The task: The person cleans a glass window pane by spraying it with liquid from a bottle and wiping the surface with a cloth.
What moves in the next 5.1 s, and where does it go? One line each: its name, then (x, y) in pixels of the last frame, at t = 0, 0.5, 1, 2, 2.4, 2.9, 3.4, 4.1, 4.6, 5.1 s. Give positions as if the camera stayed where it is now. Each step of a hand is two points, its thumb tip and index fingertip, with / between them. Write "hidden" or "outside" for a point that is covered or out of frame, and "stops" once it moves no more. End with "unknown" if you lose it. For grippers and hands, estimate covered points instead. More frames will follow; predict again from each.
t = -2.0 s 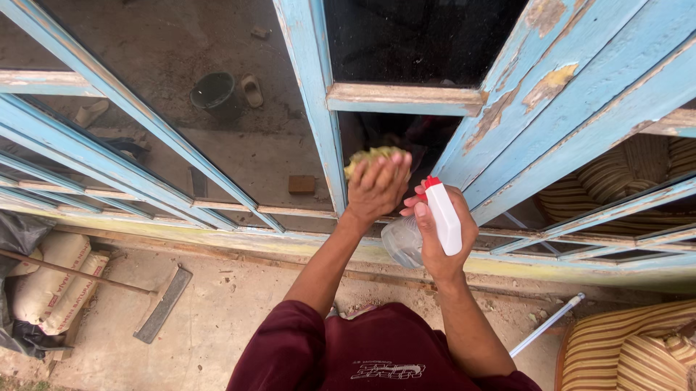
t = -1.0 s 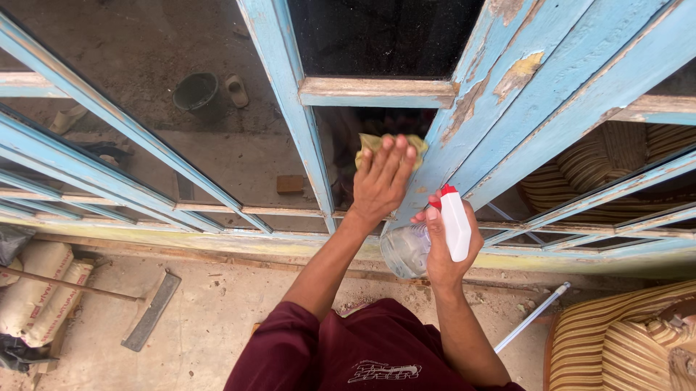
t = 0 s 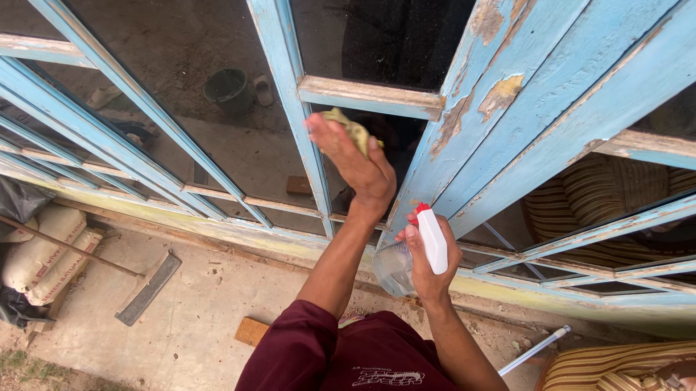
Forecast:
clear spray bottle with white trigger head and red nozzle: (413, 253) (428, 252) (425, 254) (383, 237) (360, 227) (329, 232) (323, 216) (251, 194) (233, 185) (215, 187)
yellow cloth: (350, 131) (406, 137) (365, 143) (342, 122) (339, 125) (325, 175) (332, 173) (298, 127) (280, 155) (279, 117)
left hand: (379, 142)/(349, 127) (418, 146)/(423, 122) (378, 148)/(380, 126) (363, 137)/(360, 118) (357, 138)/(363, 122) (329, 194)/(325, 170) (314, 244)/(314, 185) (271, 191)/(268, 162) (257, 187)/(248, 158) (239, 190)/(236, 165)
right hand: (411, 228)/(415, 211) (423, 224)/(424, 211) (419, 230)/(422, 213) (381, 208)/(384, 192) (360, 202)/(372, 185) (314, 220)/(330, 197) (302, 206)/(338, 177) (291, 139)/(287, 128) (288, 157)/(277, 141) (287, 124)/(273, 106)

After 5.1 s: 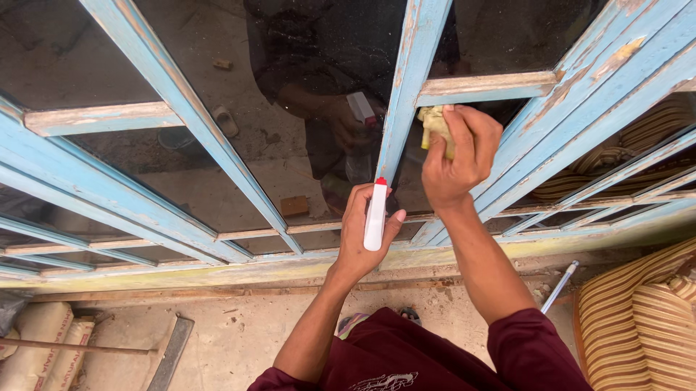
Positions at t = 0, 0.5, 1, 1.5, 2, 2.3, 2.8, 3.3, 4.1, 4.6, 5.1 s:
clear spray bottle with white trigger head and red nozzle: (374, 219) (368, 227) (357, 232) (371, 235) (429, 232) (445, 237) (445, 240) (427, 239) (332, 230) (312, 222) (330, 216)
yellow cloth: (437, 128) (427, 141) (448, 159) (418, 194) (435, 204) (446, 188) (444, 204) (439, 217) (393, 218) (408, 144) (425, 128)
left hand: (405, 214)/(387, 190) (397, 220)/(381, 196) (384, 227)/(372, 203) (397, 224)/(382, 202) (455, 219)/(439, 199) (471, 221)/(453, 201) (471, 225)/(450, 204) (451, 227)/(435, 205) (358, 227)/(352, 205) (340, 219)/(334, 195) (359, 212)/(352, 189)
right hand: (437, 134)/(440, 118) (429, 150)/(428, 143) (448, 163)/(467, 163) (417, 187)/(428, 189) (420, 203)/(423, 199) (443, 191)/(446, 188) (439, 205)/(444, 201) (445, 206)/(454, 212) (397, 212)/(397, 217) (402, 147)/(407, 142) (419, 122)/(426, 114)

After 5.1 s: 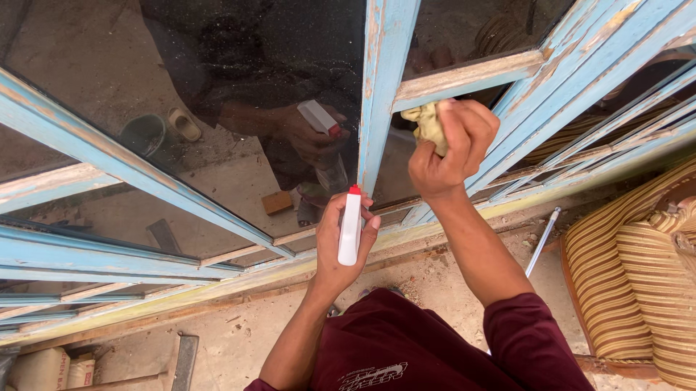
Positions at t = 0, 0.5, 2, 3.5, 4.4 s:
clear spray bottle with white trigger head and red nozzle: (349, 230) (382, 223) (443, 244) (355, 266) (234, 286)
yellow cloth: (430, 125) (455, 121) (445, 185) (396, 248) (310, 206)
left hand: (378, 220)/(366, 198) (408, 210)/(392, 189) (465, 227)/(447, 211) (374, 238)/(354, 236) (266, 279)/(235, 248)
right hand: (421, 118)/(430, 111) (446, 122)/(445, 121) (441, 182)/(438, 182) (390, 241)/(390, 238) (310, 206)/(319, 190)

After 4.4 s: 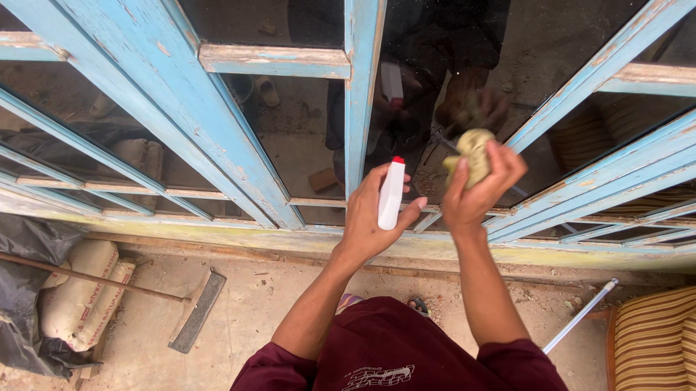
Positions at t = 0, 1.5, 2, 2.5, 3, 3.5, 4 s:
clear spray bottle with white trigger head and red nozzle: (388, 201) (364, 195) (328, 202) (306, 214) (322, 218) (368, 211) (387, 201)
yellow cloth: (471, 156) (442, 105) (364, 114) (397, 149) (448, 153) (505, 119) (442, 131)
left hand: (426, 203)/(400, 167) (403, 184)/(370, 154) (367, 198)/(343, 168) (341, 215)/(325, 181) (358, 222)/(344, 187) (407, 211)/(388, 178) (423, 197)/(406, 167)
right hand: (468, 157)/(491, 142) (429, 111)/(455, 96) (348, 121)/(357, 108) (397, 150)/(411, 139) (442, 149)/(463, 137) (493, 120)/(520, 109) (442, 130)/(459, 120)

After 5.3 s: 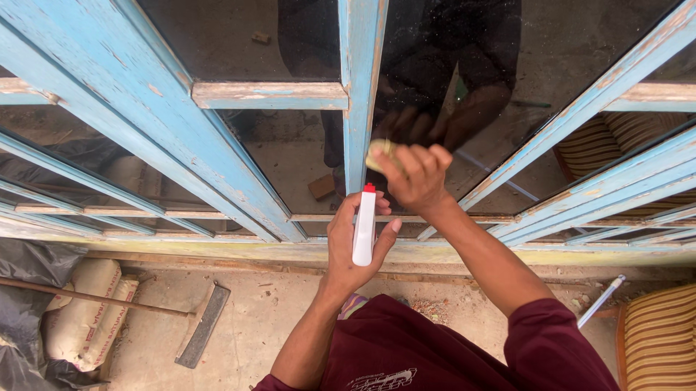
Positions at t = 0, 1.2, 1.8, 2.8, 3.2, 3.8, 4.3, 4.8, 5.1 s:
clear spray bottle with white trigger head and red nozzle: (364, 230) (349, 243) (397, 258) (394, 250) (375, 248) (391, 235) (369, 231) (356, 240) (348, 244)
yellow cloth: (382, 155) (456, 194) (530, 148) (414, 159) (383, 189) (432, 190) (408, 152) (396, 149) (376, 195)
left hand: (398, 223)/(379, 197) (383, 244)/(371, 212) (431, 259)/(420, 228) (428, 240)/(409, 215) (408, 235)/(388, 211) (427, 224)/(406, 212) (409, 225)/(381, 192) (393, 230)/(370, 201) (384, 237)/(364, 208)
right hand: (386, 152)/(384, 146) (459, 185)/(480, 179) (515, 149)/(545, 144) (418, 155)/(413, 153) (380, 187)/(376, 179) (427, 193)/(434, 187) (415, 153)/(408, 145) (392, 153)/(388, 148) (373, 189)/(372, 181)

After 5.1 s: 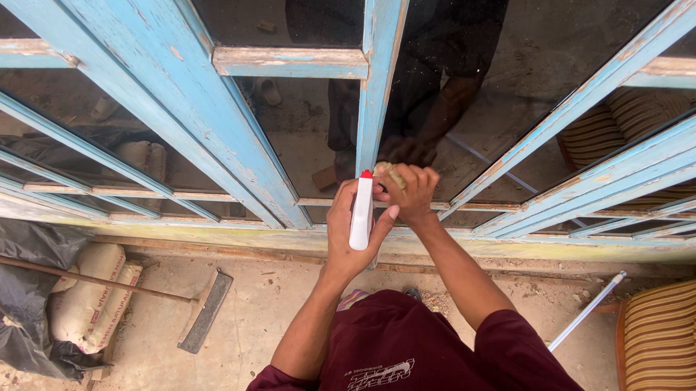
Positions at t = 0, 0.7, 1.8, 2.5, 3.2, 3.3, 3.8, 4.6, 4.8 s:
clear spray bottle with white trigger head and red nozzle: (362, 216) (333, 232) (347, 228) (428, 211) (453, 217) (453, 211) (431, 221) (361, 218) (346, 216)
yellow cloth: (387, 175) (419, 144) (468, 141) (536, 138) (505, 146) (485, 165) (532, 130) (384, 150) (394, 165)
left hand: (398, 209)/(379, 181) (368, 230)/(353, 200) (381, 227)/(370, 199) (463, 208)/(450, 182) (486, 211)/(464, 197) (491, 209)/(464, 185) (466, 215)/(438, 194) (397, 210)/(374, 183) (379, 209)/(360, 183)
right hand: (384, 170)/(384, 160) (408, 148)/(424, 138) (464, 140)/(489, 128) (528, 139)/(556, 130) (494, 145)/(515, 139) (475, 160)/(490, 156) (512, 132)/(539, 112) (383, 153)/(393, 140) (392, 158)/(391, 151)

